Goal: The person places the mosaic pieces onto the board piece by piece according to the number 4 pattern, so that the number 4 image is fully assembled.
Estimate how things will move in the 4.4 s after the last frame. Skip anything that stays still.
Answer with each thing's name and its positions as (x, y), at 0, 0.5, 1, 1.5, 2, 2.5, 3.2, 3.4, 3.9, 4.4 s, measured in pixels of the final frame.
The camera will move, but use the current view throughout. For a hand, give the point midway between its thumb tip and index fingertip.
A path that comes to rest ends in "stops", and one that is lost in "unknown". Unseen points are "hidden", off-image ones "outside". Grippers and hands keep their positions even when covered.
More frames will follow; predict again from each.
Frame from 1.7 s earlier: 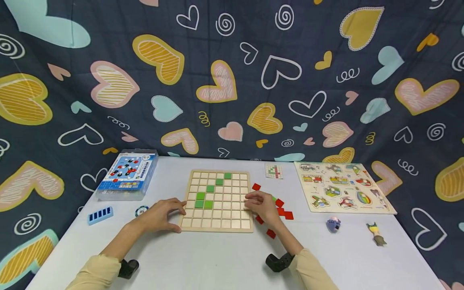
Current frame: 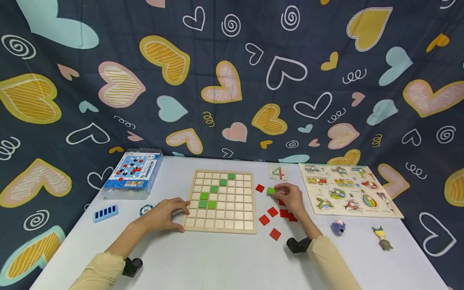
green square tile: (271, 191) (254, 199) (234, 204) (225, 204) (224, 205) stops
red square tile: (260, 188) (260, 188) (260, 188) (260, 188) (260, 188) (260, 188) (260, 188) (260, 188) (260, 186) (247, 185)
right hand: (271, 192) (254, 199) (234, 204) (225, 204) (223, 205) (223, 203) (262, 190) (259, 189) (258, 186) (246, 184)

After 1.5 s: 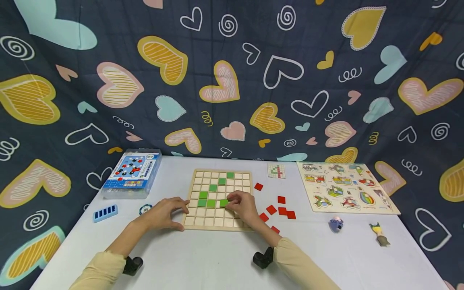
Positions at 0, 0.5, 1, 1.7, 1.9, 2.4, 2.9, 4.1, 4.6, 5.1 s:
red square tile: (259, 186) (259, 186) (259, 186) (259, 186) (259, 187) (258, 184) (246, 183) (230, 181) stops
right hand: (224, 203) (222, 203) (222, 202) (261, 188) (258, 188) (256, 184) (245, 182) (232, 181) (236, 180) (279, 196)

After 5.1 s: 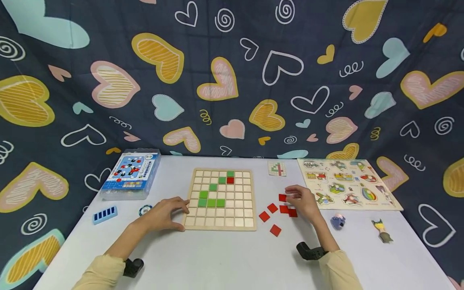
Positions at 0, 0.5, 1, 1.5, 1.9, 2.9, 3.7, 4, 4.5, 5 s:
red square tile: (283, 197) (279, 195) (282, 189) (280, 189) (275, 188) (247, 187) (235, 187) (233, 187) stops
right hand: (280, 194) (280, 196) (282, 190) (281, 189) (276, 189) (247, 186) (235, 186) (233, 186) (232, 185) (266, 191)

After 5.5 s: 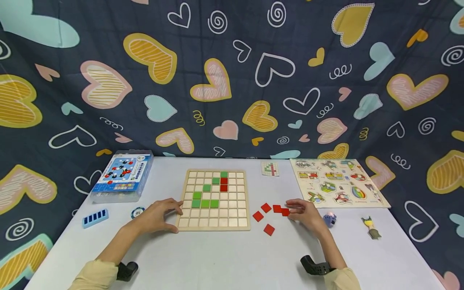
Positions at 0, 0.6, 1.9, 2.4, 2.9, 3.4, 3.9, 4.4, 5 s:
red square tile: (286, 212) (283, 206) (234, 195) (228, 195) (227, 195) (223, 196) stops
red square tile: (277, 209) (277, 209) (277, 209) (277, 209) (277, 209) (277, 209) (277, 209) (276, 209) (254, 202)
right hand: (285, 209) (283, 205) (233, 194) (227, 194) (228, 193) (228, 193) (274, 207) (277, 208) (255, 201)

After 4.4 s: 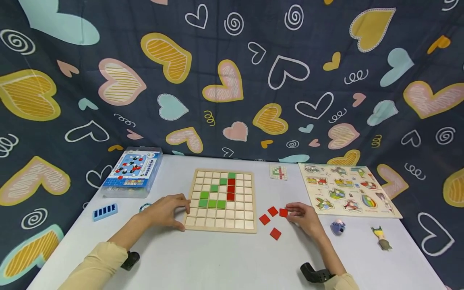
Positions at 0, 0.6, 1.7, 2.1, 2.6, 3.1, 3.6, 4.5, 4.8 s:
red square tile: (283, 213) (262, 204) (230, 204) stops
red square tile: (273, 211) (273, 211) (273, 211) (273, 211) (273, 212) (272, 209) (263, 210) (236, 214) (233, 214)
right hand: (284, 211) (263, 204) (232, 202) (255, 202) (271, 210) (272, 208) (263, 209) (235, 213) (232, 213)

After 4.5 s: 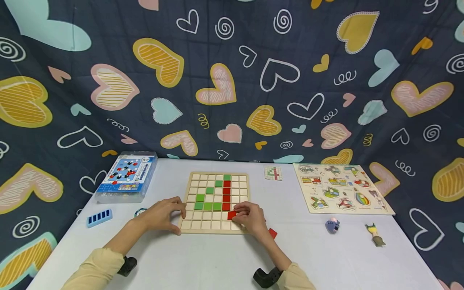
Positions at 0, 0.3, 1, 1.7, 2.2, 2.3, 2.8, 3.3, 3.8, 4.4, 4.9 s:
red square tile: (273, 234) (273, 234) (273, 234) (273, 234) (273, 234) (272, 233) (273, 229) (266, 226) (249, 223) (231, 224) (226, 224)
right hand: (230, 214) (228, 214) (227, 214) (258, 215) (270, 234) (270, 234) (274, 227) (267, 224) (251, 221) (232, 222) (228, 222)

